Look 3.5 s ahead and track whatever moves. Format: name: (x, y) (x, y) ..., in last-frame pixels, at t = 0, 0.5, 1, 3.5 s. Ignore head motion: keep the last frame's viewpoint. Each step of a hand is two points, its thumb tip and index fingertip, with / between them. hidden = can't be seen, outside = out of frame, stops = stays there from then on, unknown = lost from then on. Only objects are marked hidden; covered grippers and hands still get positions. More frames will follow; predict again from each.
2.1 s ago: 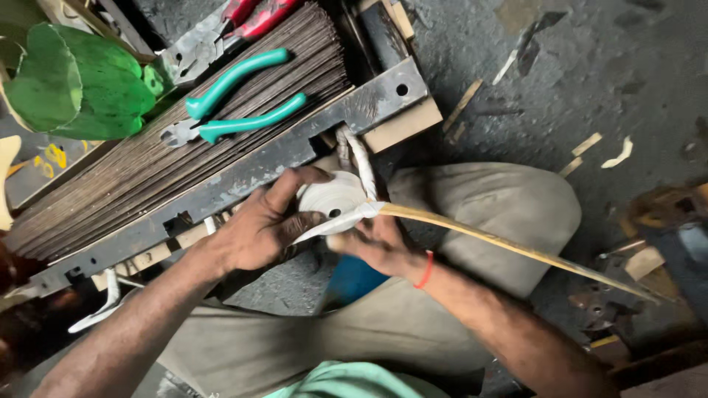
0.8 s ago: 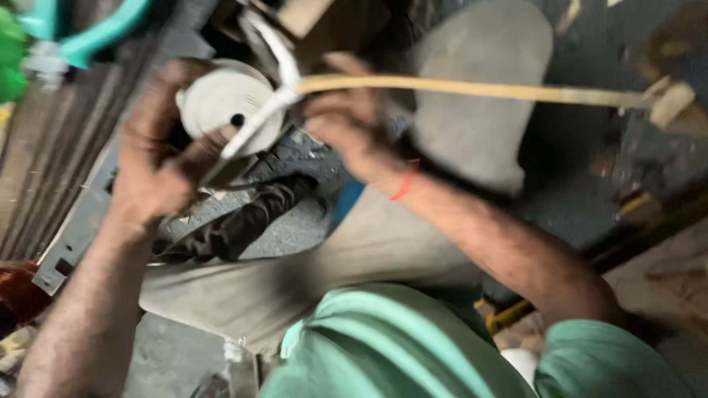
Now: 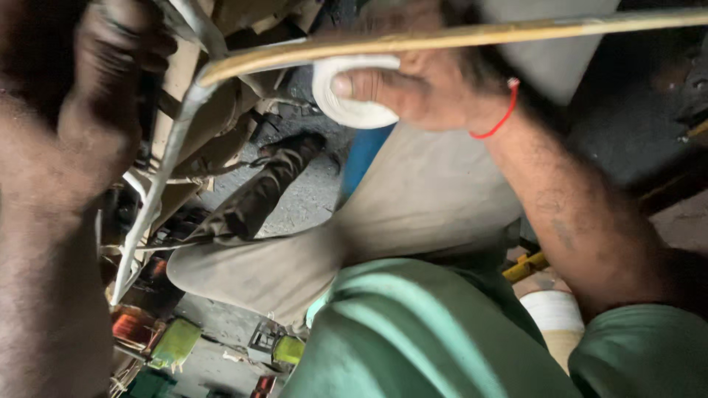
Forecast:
roll of white cloth tape: (360, 88) (242, 61) (105, 28) (124, 52)

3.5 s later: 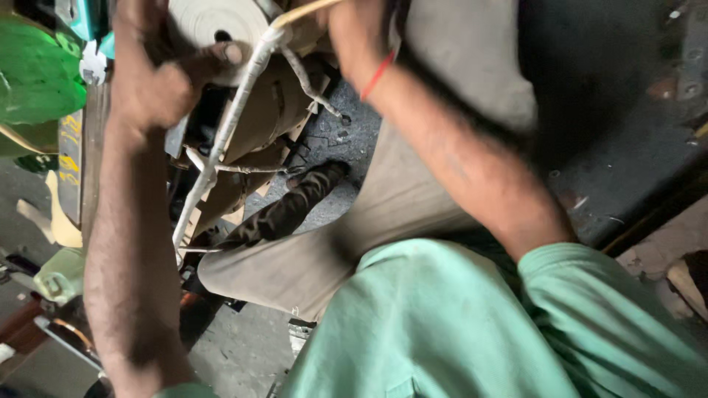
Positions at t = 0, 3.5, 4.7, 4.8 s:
roll of white cloth tape: (221, 36) (364, 64) outside outside
right hand: (308, 5)/outside (387, 52)/(365, 72) outside outside

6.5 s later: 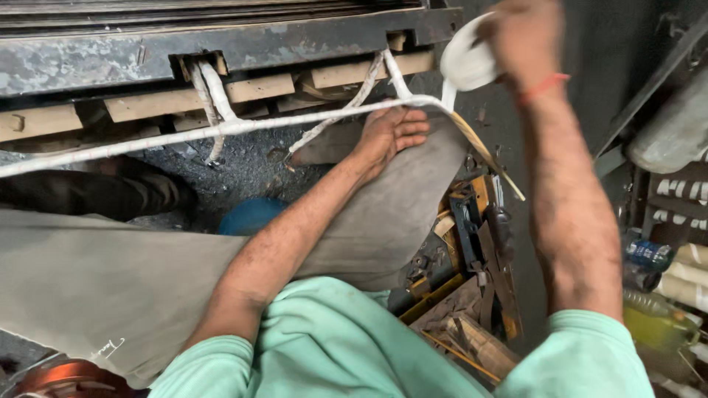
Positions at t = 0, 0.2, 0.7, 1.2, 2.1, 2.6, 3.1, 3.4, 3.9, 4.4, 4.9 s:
roll of white cloth tape: (473, 53) (444, 96) (390, 141) (438, 228) (399, 132) (451, 231) (438, 96) (428, 124) (420, 220) (485, 80) (401, 154)
left hand: (404, 105)/(415, 104) (418, 100)/(430, 92) (390, 137)/(402, 124) (392, 213)/(409, 220) (396, 130)/(403, 117) (401, 233)/(414, 232) (408, 111)/(418, 105) (422, 116)/(429, 107) (402, 245)/(414, 243) (396, 122)/(402, 122) (399, 159)/(405, 146)
right hand: (504, 19)/(500, 17) (447, 57)/(456, 57) (468, 75)/(490, 63) (448, 211)/(464, 180) (477, 81)/(500, 67) (463, 213)/(475, 186) (431, 75)/(436, 67) (450, 68)/(453, 67) (425, 207)/(448, 172) (469, 66)/(473, 70) (457, 131)/(487, 112)

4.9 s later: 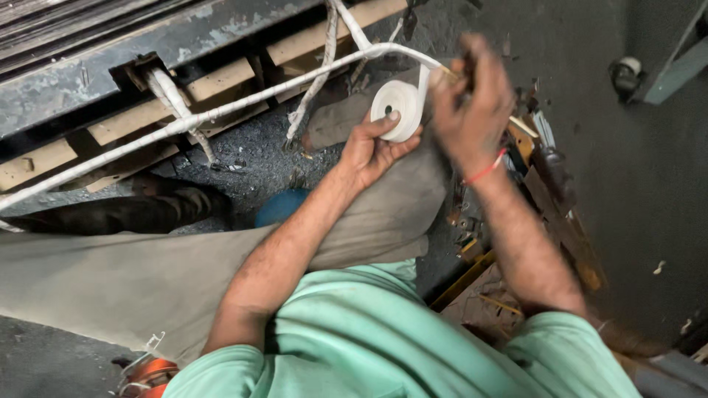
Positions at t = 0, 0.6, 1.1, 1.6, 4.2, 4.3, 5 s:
roll of white cloth tape: (396, 111) (463, 191) (427, 150) (401, 121) hidden (460, 55) (419, 116)
left hand: (393, 116)/(400, 101) (387, 175)/(401, 187) (400, 59)/(419, 59) (396, 123)/(403, 109) (402, 118)/(419, 110) (413, 122)/(429, 121) (408, 122)/(421, 119)
right hand: (438, 66)/(467, 33) (469, 170)/(477, 132) unknown

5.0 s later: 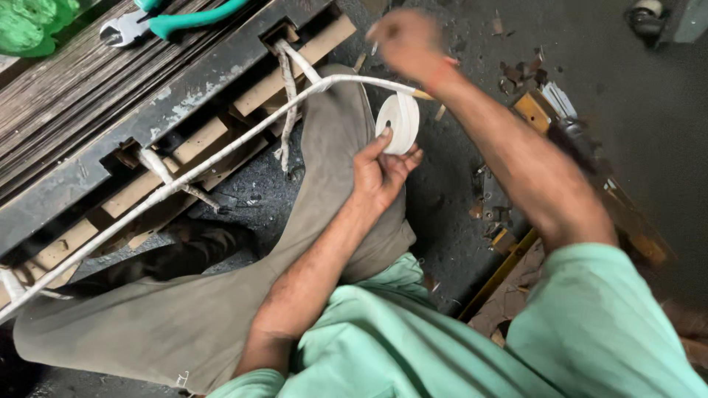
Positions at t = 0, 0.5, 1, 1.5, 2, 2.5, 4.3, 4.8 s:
roll of white cloth tape: (397, 124) (406, 172) (408, 137) (409, 107) (412, 175) (508, 33) (429, 82) (412, 128)
left hand: (387, 133)/(401, 126) (404, 188)/(431, 196) (371, 113)/(402, 112) (400, 101)/(411, 92) (402, 185)/(423, 171) (385, 97)/(410, 95) (391, 101)/(413, 96) (413, 134)/(419, 123)
right hand: (378, 36)/(379, 33) (412, 165)/(428, 121) unknown

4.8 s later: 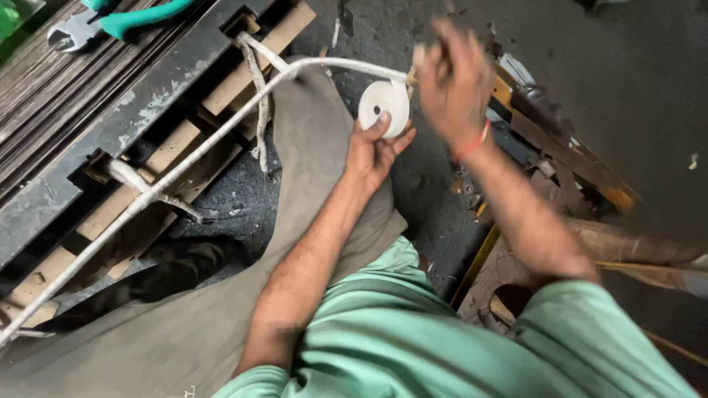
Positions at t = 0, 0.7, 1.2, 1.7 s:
roll of white cloth tape: (383, 109) (507, 119) (396, 87) (386, 124)
left hand: (386, 115)/(389, 104) (363, 90)/(376, 62) (372, 96)/(385, 88) (390, 126)/(396, 115)
right hand: (417, 51)/(433, 23) (512, 93)/(519, 92) (373, 71)/(381, 69) (415, 100)/(442, 57)

